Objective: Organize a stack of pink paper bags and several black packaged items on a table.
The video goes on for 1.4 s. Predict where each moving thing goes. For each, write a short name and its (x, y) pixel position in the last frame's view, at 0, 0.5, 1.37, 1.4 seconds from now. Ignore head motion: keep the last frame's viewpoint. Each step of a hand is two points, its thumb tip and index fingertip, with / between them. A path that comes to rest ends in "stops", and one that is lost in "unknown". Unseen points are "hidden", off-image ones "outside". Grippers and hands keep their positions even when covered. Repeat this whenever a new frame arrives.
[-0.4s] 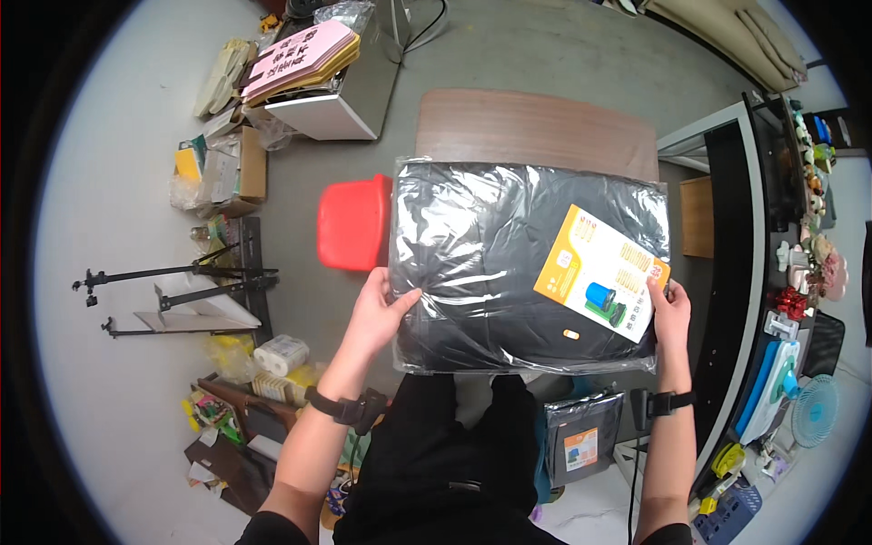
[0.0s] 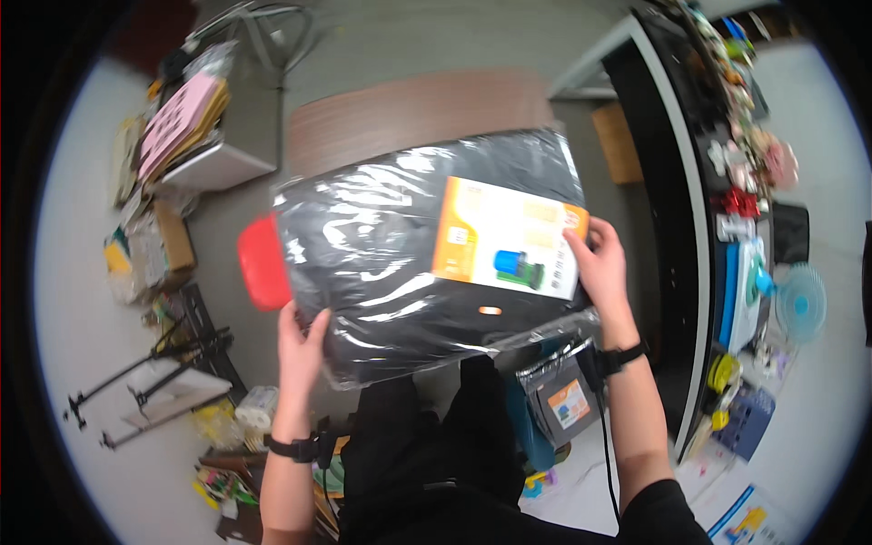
black plastic-wrapped package with orange label: (436, 255) (489, 70) stops
black plastic-wrapped package with orange label: (561, 398) (561, 398) (532, 347) (531, 345)
left hand: (309, 314)/(288, 297) (357, 301)/(377, 296) (490, 285)/(481, 257) (490, 284)/(481, 256)
right hand: (547, 233)/(568, 219) (546, 261)/(552, 262) (528, 412)/(540, 421) (527, 411)/(537, 419)

